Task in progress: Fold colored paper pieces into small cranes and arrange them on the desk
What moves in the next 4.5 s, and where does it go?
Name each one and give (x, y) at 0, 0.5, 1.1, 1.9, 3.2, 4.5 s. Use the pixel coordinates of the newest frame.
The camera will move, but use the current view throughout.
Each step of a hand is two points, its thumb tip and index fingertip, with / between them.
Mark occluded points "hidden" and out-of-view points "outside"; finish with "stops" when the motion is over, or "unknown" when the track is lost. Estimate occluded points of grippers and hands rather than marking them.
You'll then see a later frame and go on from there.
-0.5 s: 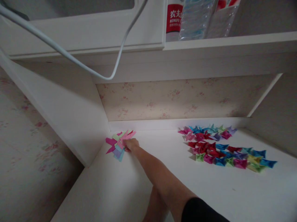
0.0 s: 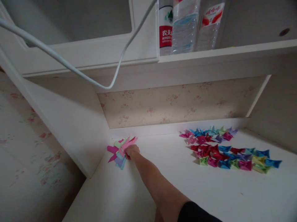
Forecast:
pink folded paper triangle: (127, 146) (133, 150) (181, 176) (191, 193) (188, 192) (218, 184)
right hand: (126, 153)/(126, 152) (133, 157)/(134, 160) (183, 185)/(181, 194) (196, 180)/(196, 192) (196, 181)/(195, 192) (228, 180)/(235, 189)

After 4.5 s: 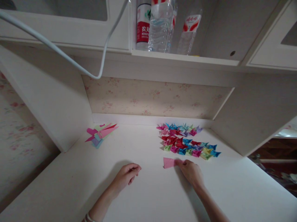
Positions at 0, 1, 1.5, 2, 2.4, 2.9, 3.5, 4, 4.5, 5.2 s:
pink folded paper triangle: (106, 132) (108, 130) (108, 131) (114, 131) (134, 151) (147, 165) (148, 166) (150, 166) (153, 163) (176, 162)
left hand: (139, 168)/(141, 171) (106, 133)/(103, 133) (105, 134)/(104, 132) (111, 129)/(110, 130) (128, 150)/(128, 150) (141, 164)/(143, 163) (143, 165)/(145, 164) (144, 165)/(145, 166) (149, 165)/(149, 167) (171, 162)/(171, 169)
right hand: (178, 160)/(181, 167) (171, 178)/(175, 190) (170, 178)/(175, 189) (170, 177)/(175, 188) (156, 177)/(156, 186) (156, 165)/(154, 177) (157, 165)/(157, 178) (159, 164)/(158, 175) (164, 180)/(161, 176) (159, 204)/(155, 207)

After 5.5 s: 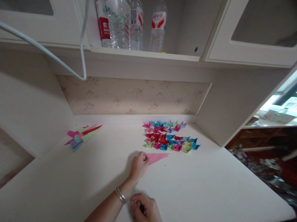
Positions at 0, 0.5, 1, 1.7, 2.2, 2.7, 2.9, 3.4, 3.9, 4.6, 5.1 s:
light green folded paper triangle: (89, 135) (89, 135) (89, 135) (89, 135) (85, 138) (86, 140) (90, 139) (117, 166) (121, 160) stops
left hand: (148, 158)/(148, 157) (148, 159)/(148, 158) (139, 158)/(139, 158) (111, 166)/(113, 168) unknown
right hand: (132, 201)/(129, 204) (132, 201)/(129, 204) (132, 201)/(130, 205) (100, 154)/(98, 157) (87, 141)/(84, 133) (88, 138)/(90, 137) (94, 138)/(94, 138) (119, 165)/(116, 163) (134, 158)/(133, 161) stops

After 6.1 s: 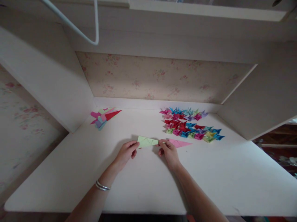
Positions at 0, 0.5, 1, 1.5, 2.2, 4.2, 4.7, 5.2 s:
light green folded paper triangle: (147, 142) (147, 142) (149, 144) (178, 140) (179, 143) stops
red folded paper triangle: (111, 115) (111, 115) (111, 115) (111, 115) (111, 115) hidden (139, 137) (151, 142)
right hand: (160, 141)/(158, 142) (160, 141)/(158, 142) (161, 142)/(163, 139) (190, 139)/(193, 137) (190, 142)/(192, 138) (182, 157)/(181, 159) (155, 149)/(151, 146) (156, 144)/(154, 150)

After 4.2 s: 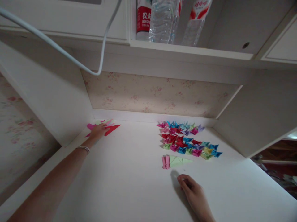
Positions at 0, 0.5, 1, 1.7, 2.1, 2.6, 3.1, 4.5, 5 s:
red folded paper triangle: hidden (135, 155) (147, 160) (147, 159) (147, 159) (147, 159) (147, 159) (152, 158) (189, 160)
right hand: (180, 178)/(178, 180) (150, 169)/(147, 165) (152, 162)/(150, 169) (150, 162)/(149, 169) (150, 162)/(149, 170) (151, 161)/(150, 168) (151, 162)/(150, 168) (144, 193)/(147, 204) outside/(136, 219)

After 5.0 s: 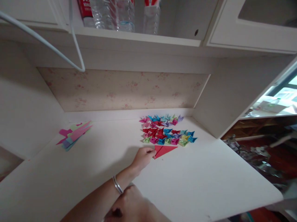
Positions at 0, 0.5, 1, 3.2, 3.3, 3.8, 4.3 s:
pink folded paper triangle: (79, 133) (79, 133) (79, 133) (80, 134) (82, 134) (109, 144) (116, 156)
left hand: (156, 152)/(156, 158) (154, 153)/(153, 160) (151, 152)/(151, 160) (107, 164)/(108, 169) (107, 162)/(105, 169) (98, 155)/(108, 156) (105, 160)/(110, 158)
right hand: outside/(107, 220) (109, 220)/(112, 217) (109, 214)/(115, 213) (81, 136)/(82, 134) (83, 134)/(84, 133) (105, 153)/(106, 144) (118, 162)/(123, 161)

